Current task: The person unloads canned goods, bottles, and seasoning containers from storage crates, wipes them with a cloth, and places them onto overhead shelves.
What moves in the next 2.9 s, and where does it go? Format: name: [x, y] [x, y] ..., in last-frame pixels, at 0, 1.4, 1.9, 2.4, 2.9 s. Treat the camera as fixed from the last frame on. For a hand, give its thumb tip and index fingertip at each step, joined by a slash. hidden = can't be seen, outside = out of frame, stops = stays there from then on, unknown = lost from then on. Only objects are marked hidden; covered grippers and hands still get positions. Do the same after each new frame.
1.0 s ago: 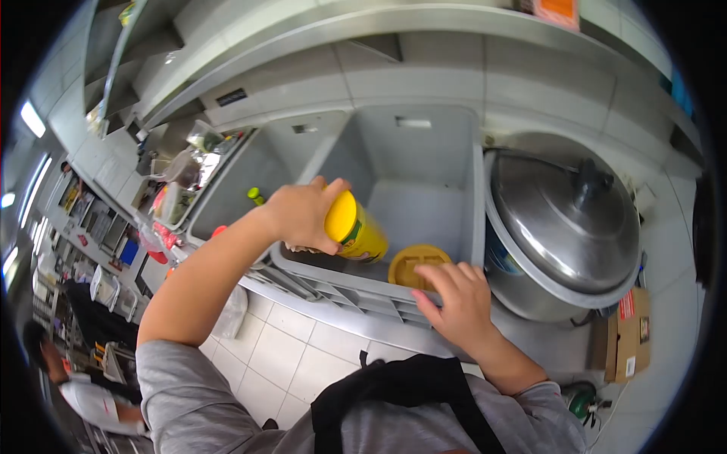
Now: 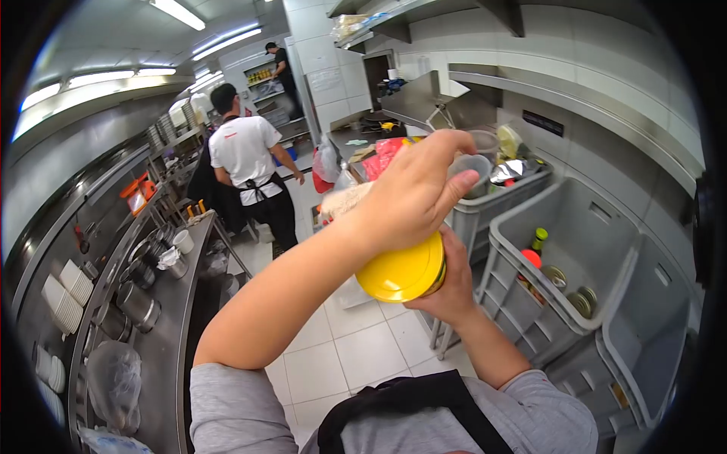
yellow seasoning canister with green band: [402, 268] [385, 139] [353, 125] [378, 148] [395, 107]
beige wiping cloth: [344, 202] [355, 159] [329, 128] [359, 174] [371, 97]
left hand: [489, 202]/[492, 164] [365, 133]/[382, 130] [330, 125]/[345, 106] [358, 142]/[388, 143] [358, 81]/[394, 71]
right hand: [402, 295]/[435, 234] [376, 141]/[405, 122] [341, 153]/[377, 122] [382, 145]/[390, 123] [395, 146]/[426, 120]

